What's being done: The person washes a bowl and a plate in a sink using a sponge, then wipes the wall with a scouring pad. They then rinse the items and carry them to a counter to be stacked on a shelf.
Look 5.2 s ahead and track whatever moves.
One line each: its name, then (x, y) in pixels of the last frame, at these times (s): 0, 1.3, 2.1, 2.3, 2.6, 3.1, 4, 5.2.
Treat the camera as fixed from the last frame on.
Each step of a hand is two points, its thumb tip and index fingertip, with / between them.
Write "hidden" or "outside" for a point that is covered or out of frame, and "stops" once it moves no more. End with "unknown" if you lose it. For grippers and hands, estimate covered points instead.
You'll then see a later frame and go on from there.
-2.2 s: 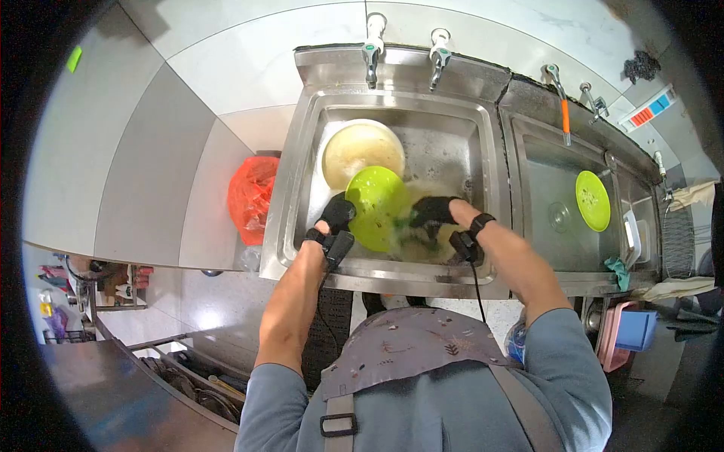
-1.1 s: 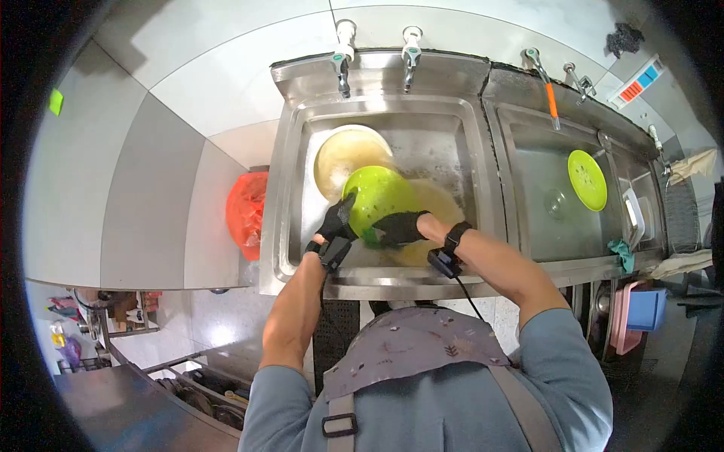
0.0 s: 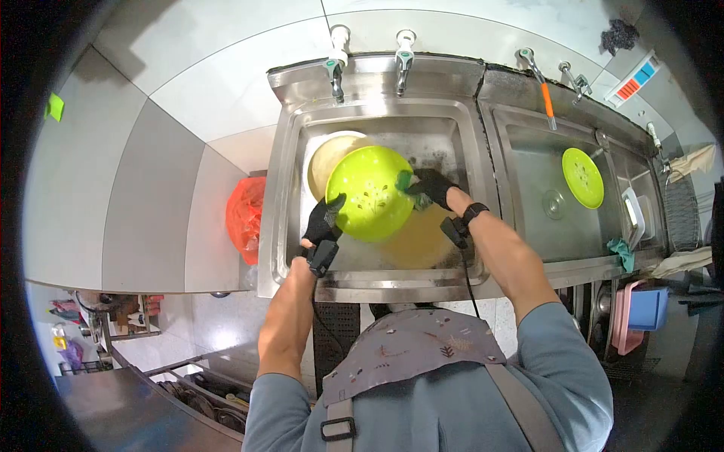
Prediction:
lime green plate: (370, 193) (366, 211) (378, 182) (405, 177) (406, 183) (413, 221) (392, 193) (552, 195)
green scouring pad: (408, 185) (347, 210) (396, 226) (402, 223) hidden hidden (438, 213) (446, 235)
left hand: (341, 194)/(347, 191) (353, 212)/(354, 198) (367, 199)/(366, 186) (400, 204)/(399, 189) (420, 257)/(427, 250) (349, 247)/(345, 240) (357, 198)/(353, 194) (518, 180)/(518, 172)
right hand: (407, 189)/(408, 175) (353, 214)/(345, 197) (397, 194)/(385, 205) (397, 183)/(387, 196) (429, 191)/(428, 180) (429, 206)/(437, 199) (432, 213)/(431, 195) (435, 258)/(426, 249)

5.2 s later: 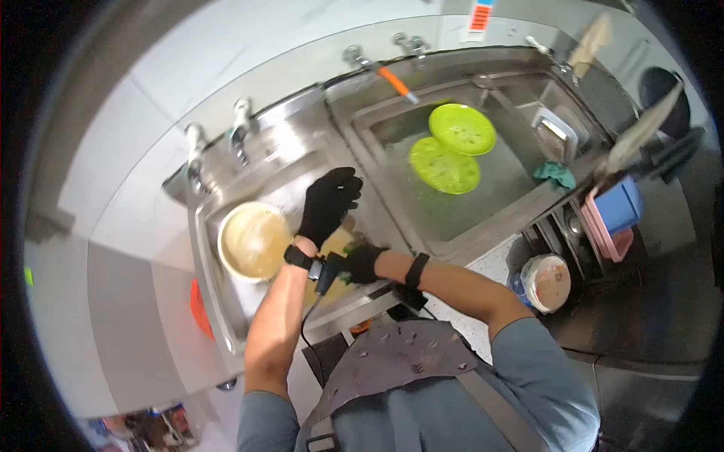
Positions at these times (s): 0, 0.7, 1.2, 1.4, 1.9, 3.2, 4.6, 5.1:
green scouring pad: (347, 255) (318, 233) (316, 228) (296, 237) (295, 239) (294, 239) (292, 282) (296, 236)
large white bowl: (331, 262) (323, 264) (319, 263) (309, 266) (309, 266) (314, 263) (307, 258) (314, 261)
left hand: (355, 184)/(357, 175) (264, 302)/(256, 303) (271, 289)/(265, 285) (273, 280)/(265, 272) (274, 265)/(279, 256) (282, 275)/(280, 262) (272, 266)/(274, 253) (295, 283)/(290, 261)
right hand: (346, 280)/(335, 276) (327, 236)/(322, 228) (322, 234)/(323, 223) (304, 236)/(302, 231) (303, 236)/(300, 229) (291, 243)/(294, 232) (293, 282)/(286, 282) (289, 263)/(290, 253)

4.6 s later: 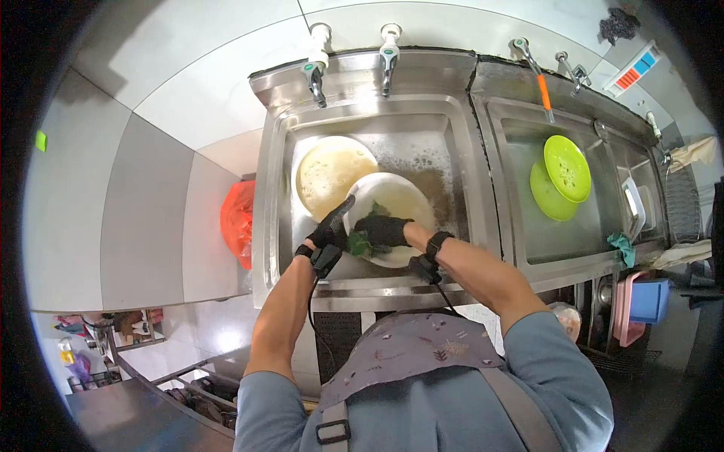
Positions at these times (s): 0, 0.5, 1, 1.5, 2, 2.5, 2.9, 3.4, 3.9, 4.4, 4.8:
green scouring pad: (363, 238) (393, 193) (370, 212) (375, 207) (400, 201) (366, 218) (394, 178) (359, 196) (390, 192) (366, 196) (368, 208)
large white bowl: (389, 219) (396, 226) (391, 215) (384, 198) (385, 206) (382, 203) (385, 204) (391, 213) stops
left hand: (353, 215)/(356, 200) (371, 242)/(373, 216) (367, 226)/(364, 201) (355, 205)/(354, 192) (355, 199)/(360, 196) (354, 210)/(354, 194) (361, 219)/(356, 196) (359, 231)/(357, 201) (362, 227)/(357, 199) (362, 242)/(361, 225) (363, 242)/(364, 222)
right hand: (365, 239)/(356, 235) (375, 219)/(376, 208) (370, 207)/(369, 202) (351, 226)/(348, 214) (405, 212)/(402, 202) (390, 236)/(384, 231) (403, 180)/(405, 175) (361, 190)/(354, 173) (384, 187)/(388, 179) (361, 197)/(364, 186) (359, 211)/(354, 204)

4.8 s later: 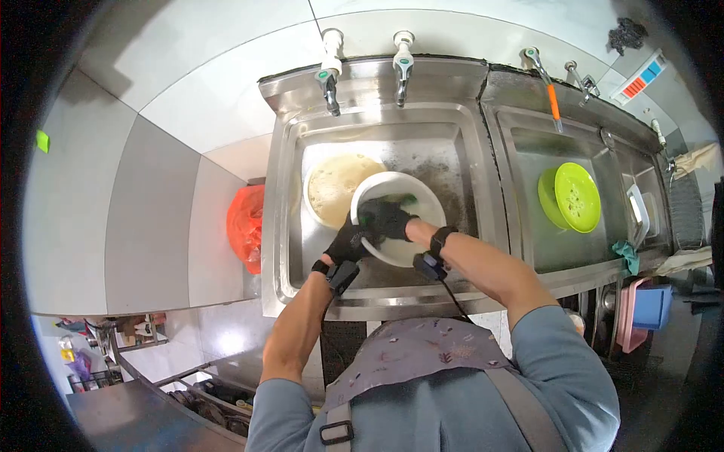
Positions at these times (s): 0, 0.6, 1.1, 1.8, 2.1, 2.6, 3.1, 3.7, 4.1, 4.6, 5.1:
green scouring pad: (379, 217) (397, 252) (406, 200) (412, 215) (410, 211) (424, 214) (422, 253) (418, 200) (422, 194) (393, 228) (397, 255)
left hand: (374, 251)/(375, 231) (366, 233)/(371, 221) (373, 232)/(369, 206) (368, 225)/(365, 206) (371, 218)/(364, 195) (374, 220)/(371, 200) (378, 219)/(374, 198) (372, 215)/(365, 197) (368, 210)/(364, 191) (372, 208)/(368, 194) (376, 208)/(368, 192)
right hand: (370, 220)/(366, 213) (392, 252)/(389, 249) (416, 230)/(410, 226) (416, 242)/(410, 239) (398, 242)/(393, 238) (413, 239)/(403, 232) (406, 239)/(399, 231) (393, 216)/(388, 204) (403, 215)/(403, 207) (390, 246)/(383, 246) (391, 239)/(385, 233)

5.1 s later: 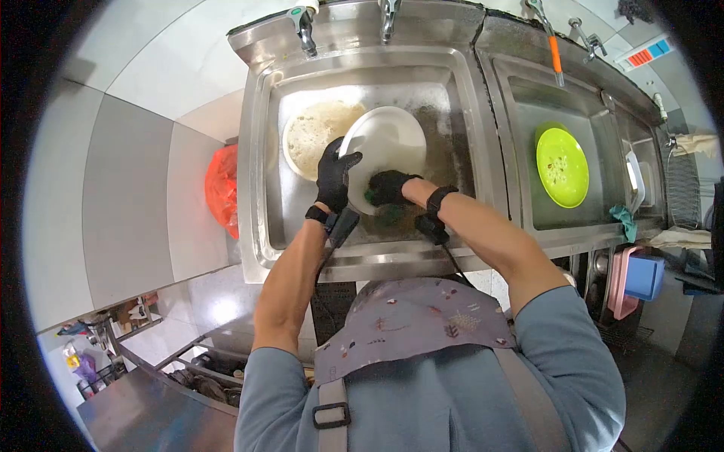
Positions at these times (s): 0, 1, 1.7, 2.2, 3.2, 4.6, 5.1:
green scouring pad: (385, 208) (404, 168) (364, 121) (405, 189) (399, 153) (411, 134) (411, 158)
large white bowl: (382, 160) (384, 168) (387, 171) (373, 155) (368, 158) (368, 177) (360, 177)
left hand: (360, 156)/(351, 139) (360, 163)/(354, 149) (350, 176)/(353, 173) (343, 164)/(342, 152) (330, 145)/(334, 136) (349, 169)/(350, 171) (336, 173)/(341, 167)
right hand: (378, 190)/(371, 185) (382, 200)/(382, 194) (373, 126)/(363, 113) (407, 156)/(416, 158) (398, 179)/(396, 179) (384, 129)/(380, 122) (408, 158)/(403, 147)

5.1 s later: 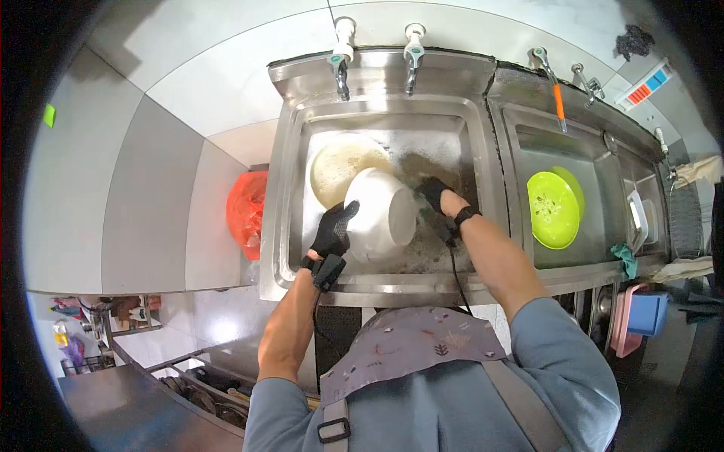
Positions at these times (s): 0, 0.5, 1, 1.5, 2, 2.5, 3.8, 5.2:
green scouring pad: (424, 200) (368, 182) (372, 204) (375, 226) (405, 182) hidden hidden hidden
large white bowl: (379, 211) (394, 219) (381, 200) (373, 178) (336, 170) (332, 173) (369, 190) (387, 200)
left hand: (359, 206)/(363, 202) (386, 217)/(388, 202) (368, 202)/(369, 182) (362, 194)/(365, 179) (311, 190)/(313, 173) (334, 174)/(327, 158) (351, 238)/(348, 226) (374, 247)/(344, 202)
right hand: (422, 200)/(418, 189) (372, 189)/(367, 177) (418, 174)/(406, 186) (384, 207)/(379, 212) (406, 174)/(411, 169) (343, 228)/(370, 161) (414, 194)/(421, 180) (415, 184)/(428, 172)

